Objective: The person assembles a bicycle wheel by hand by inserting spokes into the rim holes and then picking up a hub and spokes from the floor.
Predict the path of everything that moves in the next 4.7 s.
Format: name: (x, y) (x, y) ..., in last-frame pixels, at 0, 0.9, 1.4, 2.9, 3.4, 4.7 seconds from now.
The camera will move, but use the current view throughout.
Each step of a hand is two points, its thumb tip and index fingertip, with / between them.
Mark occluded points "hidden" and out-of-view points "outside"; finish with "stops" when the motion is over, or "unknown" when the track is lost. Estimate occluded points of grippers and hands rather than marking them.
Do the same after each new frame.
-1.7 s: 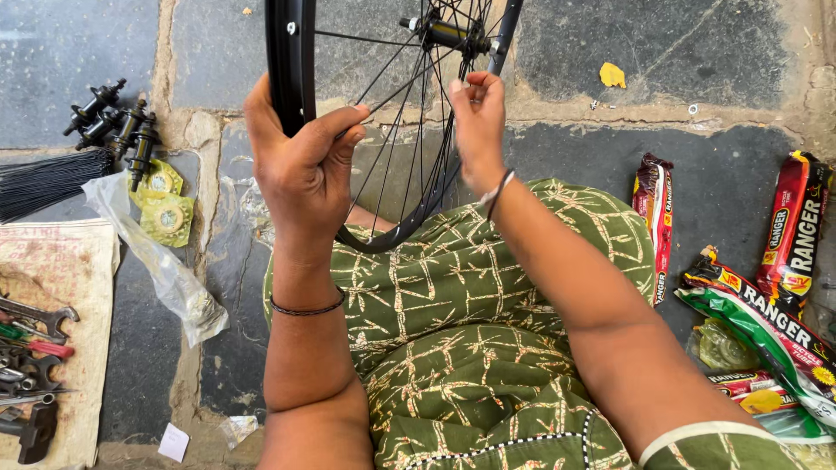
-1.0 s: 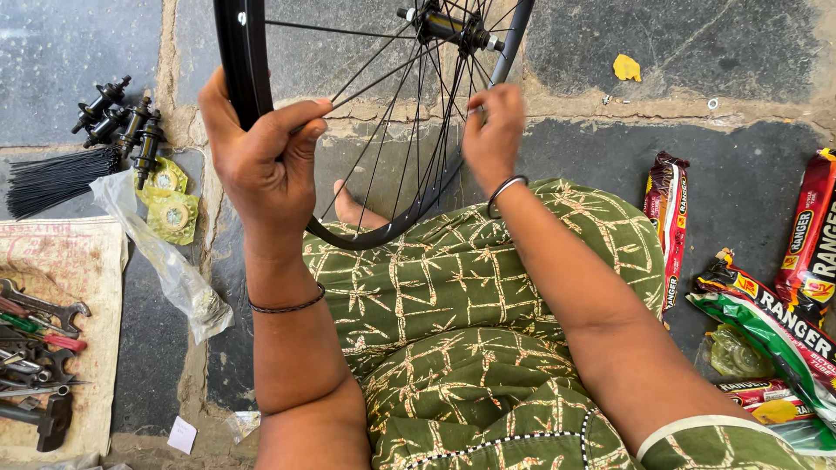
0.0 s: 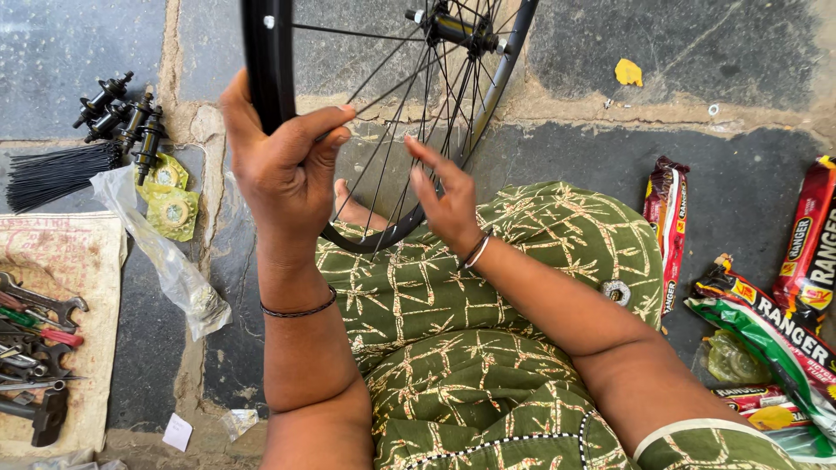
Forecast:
black spoked bicycle wheel: (418, 55) (381, 75) (393, 67) (412, 79) (439, 71) (450, 76)
left hand: (356, 128)/(342, 112) (323, 151)/(324, 118) (358, 152)/(363, 115) (380, 154)/(381, 104) (393, 173)/(410, 137) (322, 306)/(334, 278)
right hand: (413, 171)/(410, 140) (385, 109)/(387, 101) (401, 114)/(401, 107) (402, 179)/(393, 160) (542, 173)/(537, 142) (597, 118)/(596, 112)

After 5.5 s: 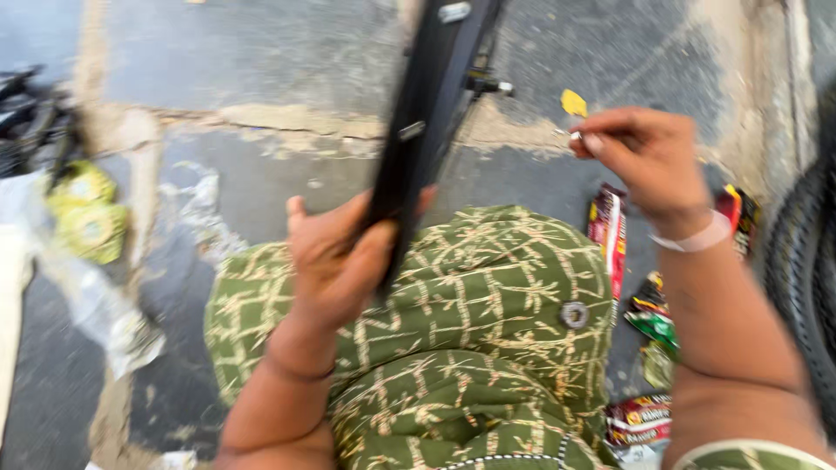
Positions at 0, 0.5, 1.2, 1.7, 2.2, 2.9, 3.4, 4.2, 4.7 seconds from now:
black spoked bicycle wheel: (438, 98) (487, 94) (485, 83) (474, 99) (473, 94) (424, 88) (453, 85) (444, 85) (425, 93)
small silver spoke nipple: (575, 136) (433, 216) hidden hidden hidden hidden hidden hidden hidden
left hand: (381, 229)/(398, 191) (451, 196)/(458, 159) (446, 202)/(436, 205) (426, 208)/(418, 182) (420, 210)/(416, 206) (366, 178)/(358, 167) (380, 195)/(372, 186) (367, 204)/(360, 189) (370, 207)/(376, 187)
right hand: (593, 139)/(586, 127) (456, 221)/(433, 196) (414, 232)/(410, 213) (392, 236)/(393, 201) (390, 236)/(387, 196) (444, 141)/(417, 134) (386, 185)/(379, 167) (373, 198)/(374, 180) (384, 196)/(363, 175)

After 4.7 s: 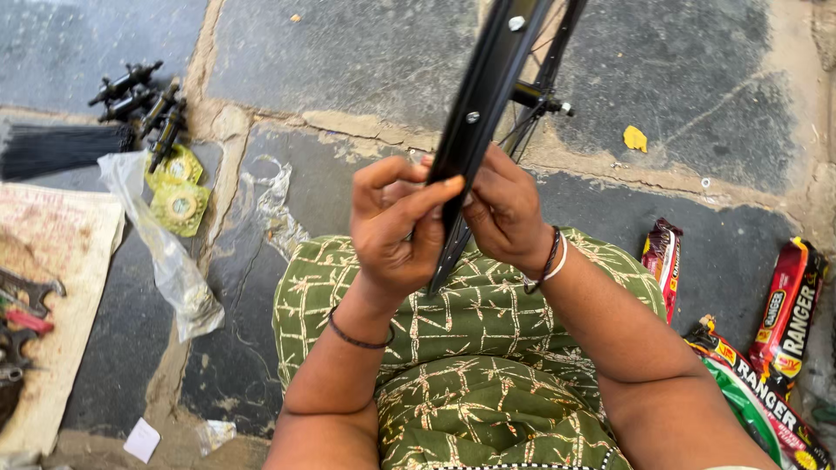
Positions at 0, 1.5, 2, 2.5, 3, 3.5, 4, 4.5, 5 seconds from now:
black spoked bicycle wheel: (503, 98) (508, 98) (518, 97) (520, 97) (528, 100) (518, 107) (518, 105) (485, 96) (487, 106)
small silver spoke nipple: hidden hidden (460, 192) (478, 174) (514, 140) (510, 126) (517, 111) (480, 71) (386, 59)
left hand: (440, 196)/(450, 176) (442, 201)/(449, 178) (413, 244)/(418, 187) (422, 237)/(428, 190) (451, 247)/(458, 213) (449, 238)/(461, 212) (460, 240)/(476, 206) (463, 222)/(475, 180) (418, 231)/(423, 191)
right hand: (451, 189)/(435, 168) (460, 187)/(441, 169) (451, 188)/(471, 157) (480, 161)/(464, 151) (494, 126)/(526, 133) (507, 118)/(489, 110) (502, 107)/(528, 119) (612, 149)/(623, 139) (662, 195)/(660, 191)

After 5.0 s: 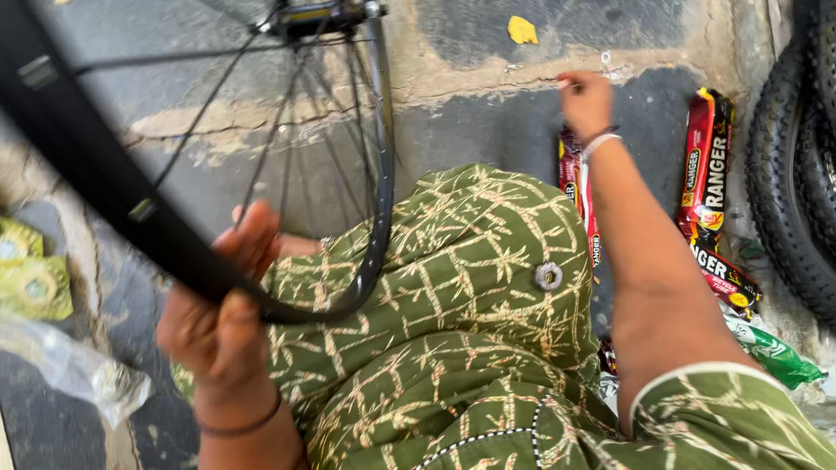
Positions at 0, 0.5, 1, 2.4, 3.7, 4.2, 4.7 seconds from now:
black spoked bicycle wheel: (261, 78) (288, 62) (214, 72) (275, 44) (161, 152) (263, 246) (255, 185)
small silver spoke nipple: (39, 72) (37, 79) (35, 86) outside hidden hidden hidden
small silver spoke nipple: (513, 67) (503, 79) (514, 45) hidden hidden hidden hidden
left hand: (241, 279)/(226, 225) (166, 380)/(225, 346) (224, 320)/(239, 268) (337, 187)/(333, 165) (289, 173)/(241, 145) (328, 201)/(286, 177) (334, 174)/(298, 151)
right hand: (561, 76)/(559, 72) (511, 82)/(508, 75) (515, 37)/(520, 37) (243, 225)/(224, 202) (210, 223)/(205, 208) unknown

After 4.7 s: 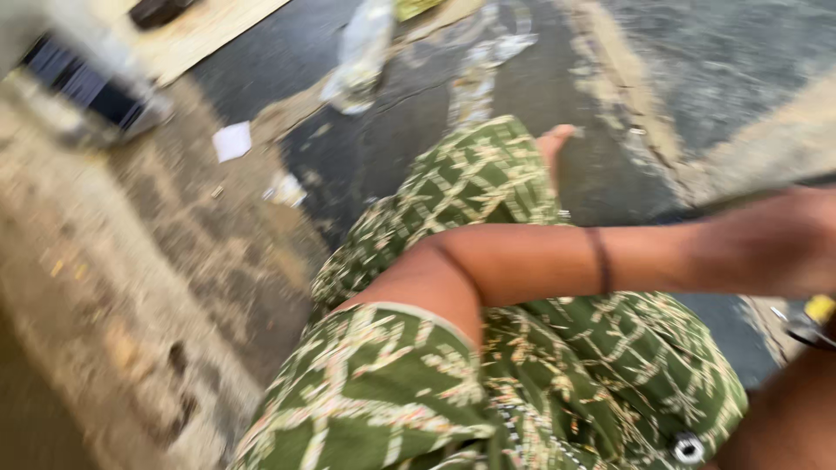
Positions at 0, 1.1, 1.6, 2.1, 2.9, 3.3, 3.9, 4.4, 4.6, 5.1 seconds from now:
black spoked bicycle wheel: (771, 196) outside outside (804, 230) outside outside outside outside outside outside
round metal spoke wrench: (687, 449) (687, 449) (687, 449) (693, 426) outside outside outside outside outside outside
left hand: outside (826, 248)/outside (830, 250)/outside (805, 190)/outside (812, 179)/outside (814, 199)/outside (797, 203)/(827, 168) (784, 216)/(817, 181) (776, 213)/(816, 177) (773, 212)/(794, 170)
right hand: (834, 186)/(824, 167) (835, 224)/outside outside (649, 419)/(694, 411) outside outside (819, 203)/outside (776, 218)/outside (773, 218)/(828, 211) (751, 193)/(805, 174)

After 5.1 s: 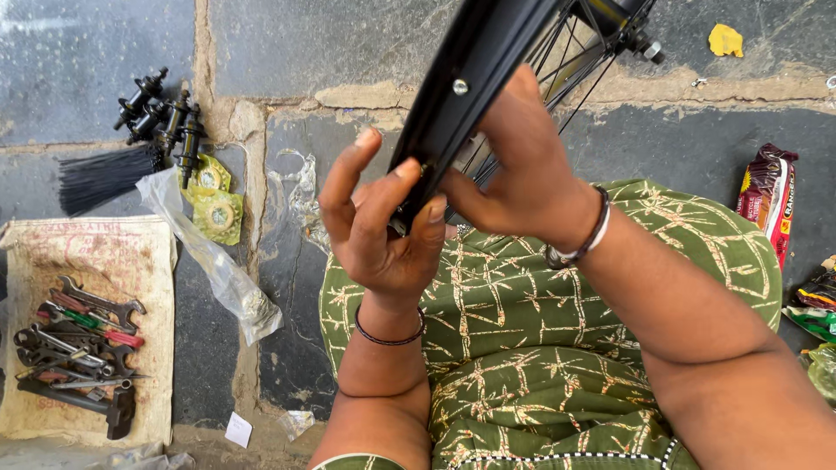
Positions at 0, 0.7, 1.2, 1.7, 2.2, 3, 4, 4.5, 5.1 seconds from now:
black spoked bicycle wheel: (522, 52) (531, 47) (526, 60) (521, 69) (523, 67) (515, 66) (509, 68) (492, 99) (525, 105)
round metal spoke wrench: (468, 154) (474, 160) (467, 165) (475, 146) (468, 155) (460, 159) (537, 142) (719, 306) (717, 322)
left hand: (435, 197)/(403, 161) (430, 198)/(402, 163) (437, 203)/(408, 167) (436, 201)/(417, 165) (436, 204)/(416, 165) (437, 207)/(414, 172) (432, 208)/(407, 169) (420, 252)/(334, 160) (458, 195)/(426, 147)
right hand: (432, 169)/(434, 126) (433, 159)/(425, 120) (425, 132)/(433, 109) (439, 155)/(462, 127) (443, 184)/(465, 142) (443, 186)/(469, 156) (506, 171)/(557, 145) (699, 296)/(726, 271) (565, 263)/(566, 235)

